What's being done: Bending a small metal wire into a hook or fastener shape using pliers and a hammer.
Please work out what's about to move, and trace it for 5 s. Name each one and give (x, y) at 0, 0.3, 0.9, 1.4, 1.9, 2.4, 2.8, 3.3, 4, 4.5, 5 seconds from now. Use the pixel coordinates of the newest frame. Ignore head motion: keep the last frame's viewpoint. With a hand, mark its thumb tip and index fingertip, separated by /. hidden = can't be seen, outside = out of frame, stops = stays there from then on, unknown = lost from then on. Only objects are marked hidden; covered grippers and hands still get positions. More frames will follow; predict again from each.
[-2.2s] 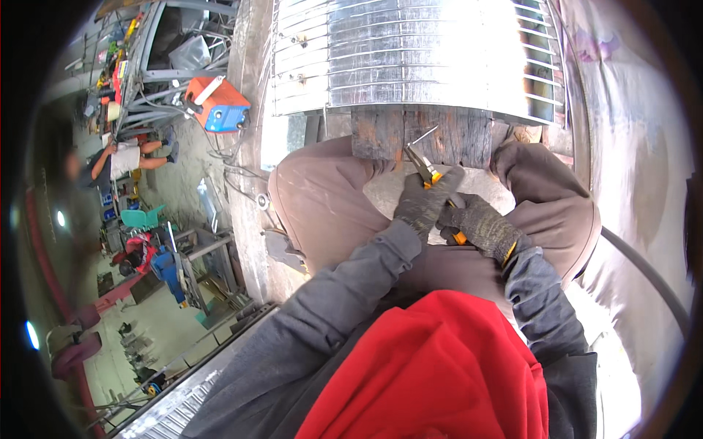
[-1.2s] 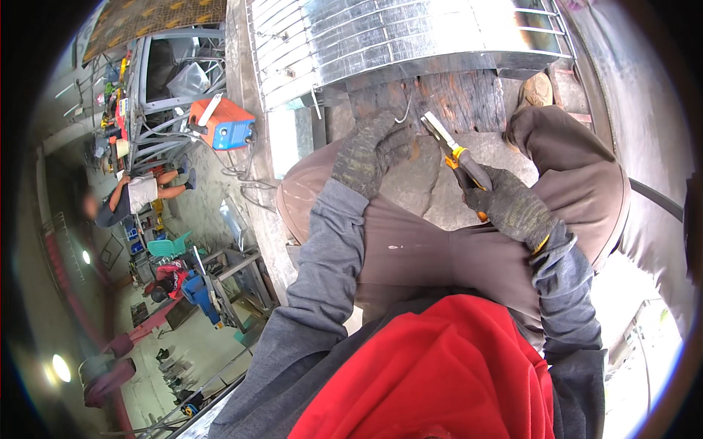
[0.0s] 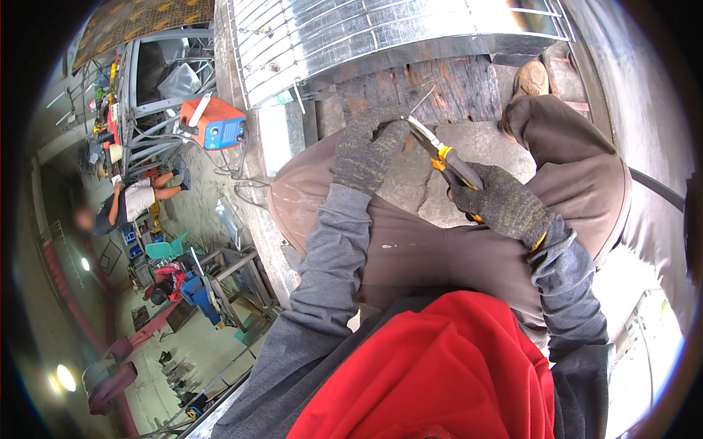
yellow and black combination pliers: (444, 159) (443, 158) (455, 154) (465, 123) (468, 116) (471, 116) (469, 118) (472, 116) (458, 149) (451, 149) (444, 150)
small bent metal wire: (420, 102) (418, 102) (407, 113) (411, 102) (414, 100) (420, 96) (416, 94) (418, 101) (416, 106) stops
left hand: (403, 127)/(401, 116) (400, 128)/(398, 116) (400, 123)/(399, 105) (392, 113)/(389, 91) (394, 102)/(410, 106) (412, 104)/(411, 100) (415, 108)/(410, 101) (409, 123)/(408, 113) (378, 118)/(390, 115) (393, 134)/(399, 109) (390, 132)/(398, 108)
right hand: (450, 193)/(456, 194) (450, 192)/(454, 191) (480, 187)/(458, 153) (500, 158)/(497, 110) (505, 136)/(495, 99) (510, 141)/(495, 102) (507, 141)/(495, 106) (508, 134)/(500, 94) (463, 189)/(468, 180) (456, 191)/(459, 185) (449, 188)/(435, 179)

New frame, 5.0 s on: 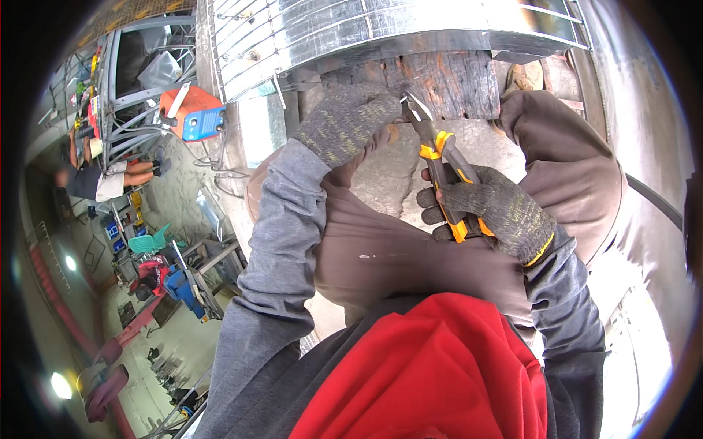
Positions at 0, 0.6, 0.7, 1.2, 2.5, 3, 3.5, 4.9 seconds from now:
yellow and black combination pliers: (436, 148) (440, 149) (443, 149) (473, 175) (481, 191) (475, 188) (467, 133) (442, 142)
small bent metal wire: (403, 100) (405, 101) hidden hidden hidden hidden (401, 105) (429, 87)
left hand: (377, 125)/(387, 100) (399, 123)/(399, 96) (453, 149)/(448, 118) (455, 177)/(467, 156) (474, 177)/(477, 163) (465, 188)/(476, 159) (381, 134)/(382, 122) (406, 99)/(416, 78)
right hand: (441, 190)/(425, 178) (436, 181)/(432, 184) (445, 185)/(440, 187) (457, 179)/(456, 191) (478, 225)/(468, 203) (465, 207)/(455, 181) (474, 167)/(479, 131) (439, 174)/(427, 163)

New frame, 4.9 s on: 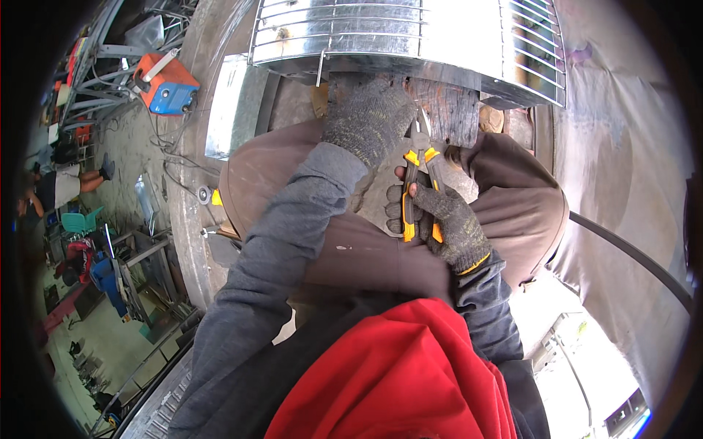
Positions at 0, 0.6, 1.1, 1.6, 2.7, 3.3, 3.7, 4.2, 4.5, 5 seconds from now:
yellow and black combination pliers: (421, 159) (433, 160) (638, 140) (568, 46) (559, 16) (655, 96) outside outside outside outside
small bent metal wire: (420, 111) (424, 108) hidden (572, 14) outside hidden hidden hidden outside outside
sheet metal box with wire rack top: (409, 31) (409, 31) (409, 31) (407, 17) (410, 9) outside stops
left hand: (394, 117)/(408, 102) (362, 71)/(387, 60) (366, 96)/(379, 92) (237, 2)/outside outside outside (471, 92)/outside outside outside outside
right hand: (415, 186)/(401, 176) (422, 184)/(410, 174) (614, 151)/(605, 123) (552, 52)/(537, 52) (555, 34)/(540, 34) (624, 76)/(623, 73) (404, 17)/outside outside outside unknown

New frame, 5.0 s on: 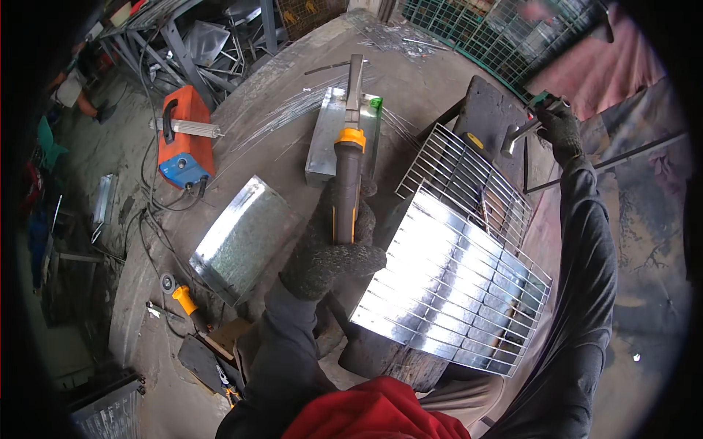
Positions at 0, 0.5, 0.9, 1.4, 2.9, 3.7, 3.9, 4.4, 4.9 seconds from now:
yellow and black combination pliers: (350, 146) (328, 291) (372, 388) (373, 356) (356, 361) (361, 368) (371, 376) stops
small bent metal wire: (328, 67) (393, 272) (418, 369) (404, 346) (398, 344) (406, 356) (411, 365) stops
steel hammer: (526, 127) (624, 379) (460, 428) (441, 411) (414, 403) (411, 407) (410, 406) (414, 409) (448, 394)
left hand: (376, 264)/(366, 192) (329, 372)/(353, 284) (331, 409)/(346, 374) (340, 378)/(340, 345) (321, 386)/(323, 350) (330, 389)/(337, 355) (355, 400)/(358, 364) (342, 396)/(349, 359) (340, 399)/(349, 363)
right hand: (538, 104)/(540, 101) outside/(615, 433) outside outside/(457, 427) (415, 423)/(403, 409) (413, 423)/(402, 409) (413, 422)/(401, 408) (418, 419)/(403, 421) (423, 424)/(426, 416)

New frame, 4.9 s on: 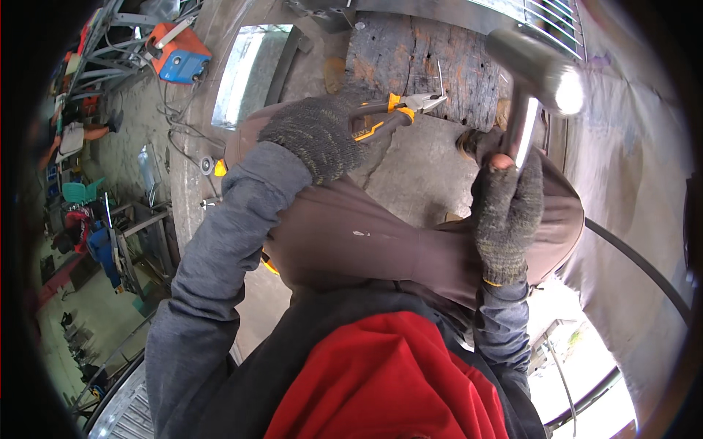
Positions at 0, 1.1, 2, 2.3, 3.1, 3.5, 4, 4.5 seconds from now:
steel hammer: (521, 130) (528, 129) (541, 125) (477, 114) (516, 115) (503, 108) (471, 93) (471, 106)
left hand: (364, 155)/(363, 105) (354, 142)/(345, 115) (350, 146)/(343, 123) (351, 148)/(344, 127) (350, 156)/(342, 136) (351, 158)/(344, 139) (352, 156)/(348, 136) (354, 163)/(345, 130)
right hand: (490, 159)/(494, 155) (490, 173)/(497, 162) (507, 176)/(521, 155) (476, 153)/(482, 150) (494, 153)/(487, 153) (482, 148)/(489, 137) (466, 144)/(469, 133) (473, 133)/(476, 142)

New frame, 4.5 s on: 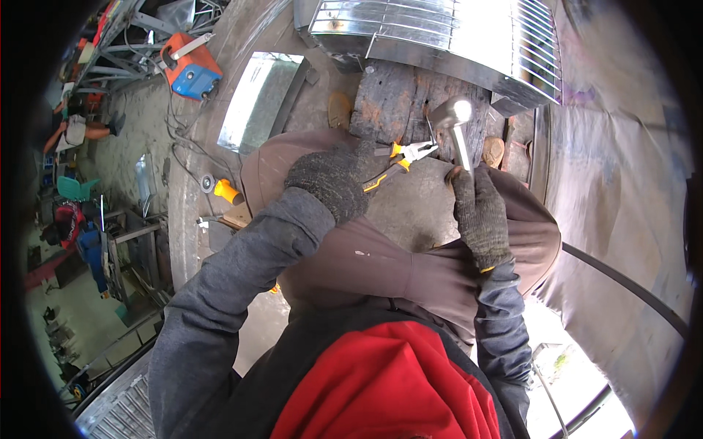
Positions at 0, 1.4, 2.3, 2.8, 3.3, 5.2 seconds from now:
yellow and black combination pliers: (398, 157) (378, 199) (397, 104) (380, 93) stops
small bent metal wire: (431, 131) (455, 191) (506, 132) (531, 90) (525, 82) (528, 80)
left hand: (356, 194)/(349, 164) (338, 225)/(355, 177) (383, 131)/(379, 97) (423, 118)/(427, 96) (492, 85)/(499, 70) (499, 88)/(504, 72)
right hand: (461, 171)/(463, 179) (478, 194)/(474, 170) (512, 153)/(514, 142) (526, 112)/(532, 105) (521, 102)/(527, 101) (526, 88)/(528, 89)

